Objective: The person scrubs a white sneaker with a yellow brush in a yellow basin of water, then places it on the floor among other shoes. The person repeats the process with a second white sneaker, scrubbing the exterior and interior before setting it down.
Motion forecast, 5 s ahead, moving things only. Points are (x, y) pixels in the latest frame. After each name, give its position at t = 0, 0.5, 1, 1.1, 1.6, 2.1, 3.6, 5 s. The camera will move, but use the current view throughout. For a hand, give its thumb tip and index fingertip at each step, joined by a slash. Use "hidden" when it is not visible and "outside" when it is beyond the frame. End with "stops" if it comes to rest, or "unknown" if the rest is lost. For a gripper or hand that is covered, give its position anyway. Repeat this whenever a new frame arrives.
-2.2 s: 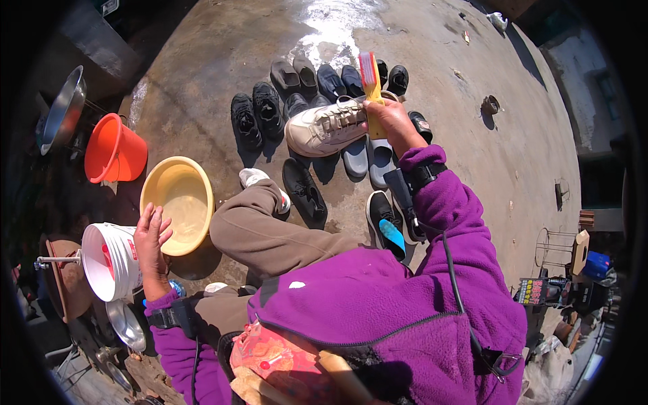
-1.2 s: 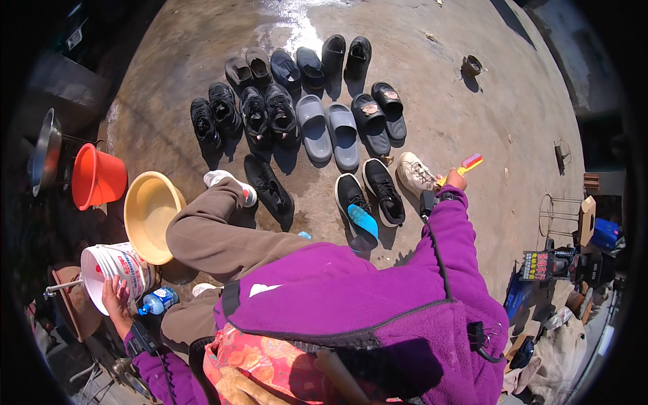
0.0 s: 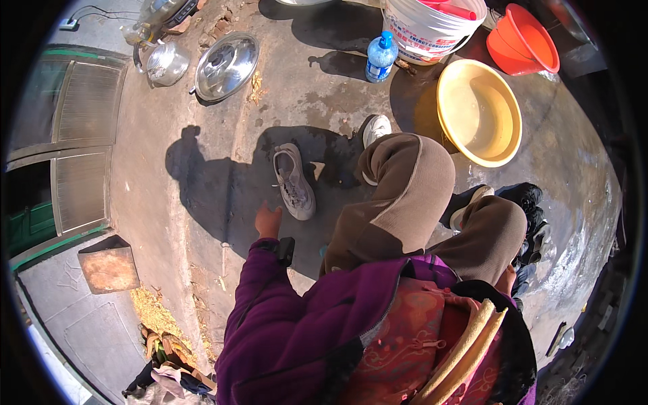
white sneaker: (294, 181) (293, 183) (286, 167) (291, 151) (443, 91) (466, 110) stops
yellow scrub brush: hidden hidden (523, 249) (527, 243) (528, 235) (510, 128) (493, 114) (485, 131)
left hand: (279, 208)/(266, 202) (287, 187)/(282, 176) (275, 168)/(271, 167) (279, 147)/(278, 148) (421, 67)/(420, 69) (465, 100)/(465, 101) (453, 125)/(463, 109) (450, 130)/(450, 106)
right hand: (502, 261)/(500, 258) (498, 272)/(495, 273) (511, 261)/(509, 261) (515, 255)/(513, 255) (521, 247)/(519, 242) (512, 141)/(509, 137) (489, 125)/(488, 121) (484, 140)/(482, 138)

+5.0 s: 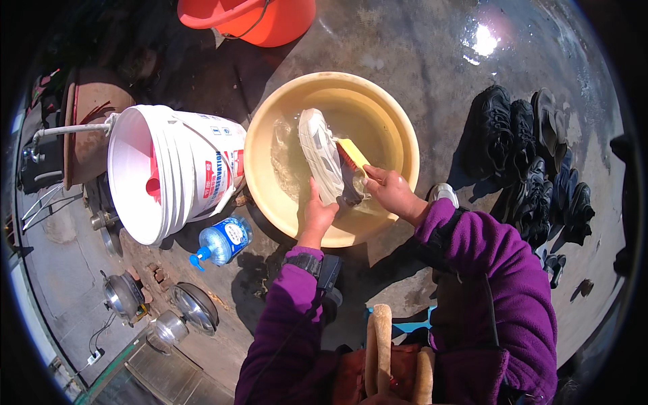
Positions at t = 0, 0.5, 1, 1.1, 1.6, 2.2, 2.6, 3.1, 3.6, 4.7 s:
white sneaker: (326, 157) (305, 160) (329, 172) (334, 168) (327, 172) (322, 165) (333, 167) (331, 183) (331, 182) (330, 192)
yellow scrub brush: (358, 160) (324, 177) (350, 125) (335, 150) (363, 131) (335, 138) (344, 151) (361, 139) (353, 125) (350, 184)
left hand: (334, 203)/(308, 176) (324, 193)/(298, 177) (311, 198)/(309, 178) (326, 205)/(319, 183) (309, 194)/(309, 182) (324, 217)/(324, 206) (327, 217)/(327, 212) (316, 219)/(318, 210) (315, 223)/(318, 211) (305, 232)/(305, 227)
right hand: (366, 181)/(366, 168) (348, 202)/(340, 184) (355, 149)/(350, 141) (350, 176)/(345, 167) (368, 151)/(368, 141) (350, 160)/(344, 147) (359, 171)/(351, 158) (366, 163)/(364, 148) (361, 141)/(361, 137) (362, 198)/(358, 188)

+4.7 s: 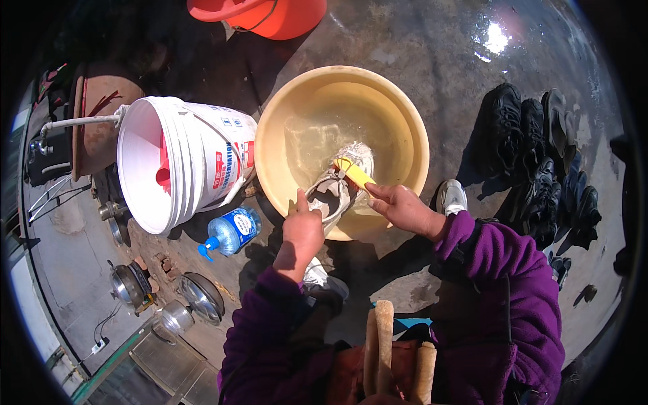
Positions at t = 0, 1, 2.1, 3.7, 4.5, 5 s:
white sneaker: (339, 184) (337, 184) (341, 184) (337, 182) (347, 183) (336, 149)
yellow scrub brush: (359, 177) (349, 153) (361, 174) (368, 130) (362, 146) (377, 182)
left hand: (314, 224)/(314, 219) (316, 223)/(317, 216) (318, 222)/(318, 215) (320, 212)/(312, 195) (336, 213)/(333, 199) (341, 189)/(337, 178)
right hand: (371, 191)/(367, 181) (366, 172)/(360, 164) (373, 190)/(370, 183) (374, 150)/(372, 143) (375, 167)/(372, 153) (400, 197)/(395, 189)

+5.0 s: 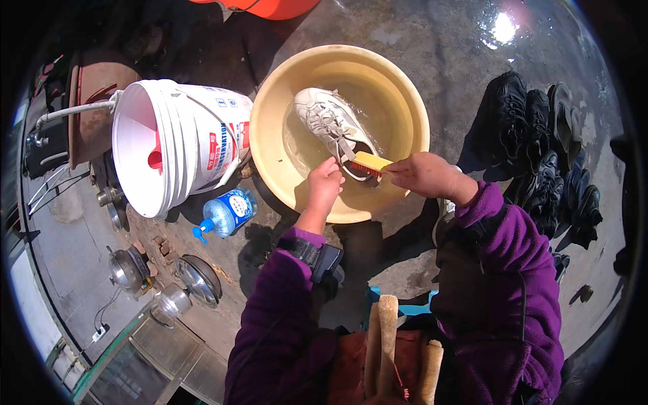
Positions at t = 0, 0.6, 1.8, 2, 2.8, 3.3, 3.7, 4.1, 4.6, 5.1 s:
white sneaker: (334, 130) (336, 130) (320, 145) (330, 126) (308, 133) (315, 138) (311, 140) (312, 143) (316, 140) (317, 142)
yellow scrub brush: (375, 164) (391, 158) (370, 133) (387, 105) (366, 142) (359, 136) (339, 153) (326, 117) (369, 122) (365, 123)
left hand: (338, 170)/(335, 159) (341, 168)/(353, 146) (362, 179)/(358, 175) (354, 130)/(356, 129) (274, 113)/(285, 113) (319, 142)/(305, 124) (309, 142)/(302, 131) (309, 142)/(303, 133) (293, 129)/(301, 113) (314, 142)/(308, 132)
right hand: (398, 180)/(393, 172) (411, 174)/(404, 163) (374, 151)/(376, 148) (395, 142)/(393, 120) (373, 167)/(369, 148) (358, 156)/(358, 139) (346, 186)/(344, 164) (331, 149)/(330, 126) (375, 146)/(376, 128) (372, 152)/(370, 131)

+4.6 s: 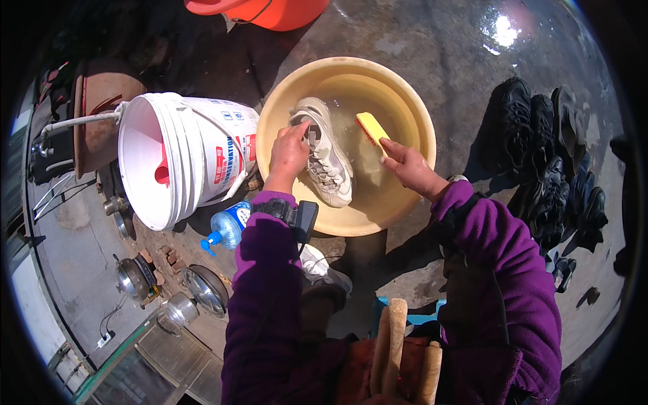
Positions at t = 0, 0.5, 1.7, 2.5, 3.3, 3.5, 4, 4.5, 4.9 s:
white sneaker: (323, 153) (324, 155) (364, 148) (331, 148) (332, 149) (338, 148) (337, 143) (339, 142) (326, 142)
yellow scrub brush: (376, 134) (371, 135) (393, 149) (359, 146) (365, 163) (360, 164) (363, 159) (353, 150) (346, 142)
left hand: (299, 142)/(307, 126) (320, 155)/(315, 145) (351, 187)/(339, 153) (324, 180)/(324, 183) (317, 171)/(335, 174) (319, 175)/(343, 167) (306, 160)/(331, 155) (321, 154)/(336, 151) (294, 152)/(322, 150)
right hand: (382, 159)/(382, 140) (379, 165)/(376, 143) (406, 171)/(404, 169) (380, 157)/(364, 144) (370, 175)/(359, 158) (367, 183)/(354, 162) (378, 171)/(367, 162) (355, 136)/(361, 142) (365, 151)/(364, 160)

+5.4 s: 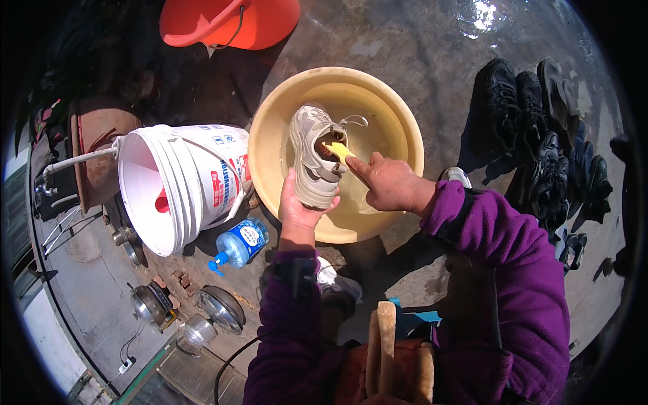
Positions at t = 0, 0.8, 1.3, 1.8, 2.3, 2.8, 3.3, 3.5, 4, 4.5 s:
white sneaker: (317, 156) (319, 155) (321, 153) (313, 153) (312, 152) (315, 149) (310, 152) (310, 152) (288, 157) (227, 155)
yellow scrub brush: (340, 152) (343, 151) (338, 148) (347, 150) (344, 148) hidden hidden hidden (397, 165) (395, 150)
left hand: (289, 168)/(316, 163) (293, 167)/(317, 162) (295, 165)/(317, 161) (288, 166)/(312, 161) (285, 165)/(308, 159) (293, 163)/(314, 158) (287, 168)/(314, 162) (287, 168)/(311, 160) (284, 194)/(282, 180) (263, 218)/(222, 202)
right hand: (372, 189)/(355, 159) (366, 171)/(363, 170) (357, 162)/(356, 157) (362, 164)/(356, 160) (359, 164)/(349, 157) (343, 154)/(343, 151) (330, 155)/(331, 152) (332, 151)/(332, 147) (431, 186)/(406, 170) (419, 175)/(399, 158)

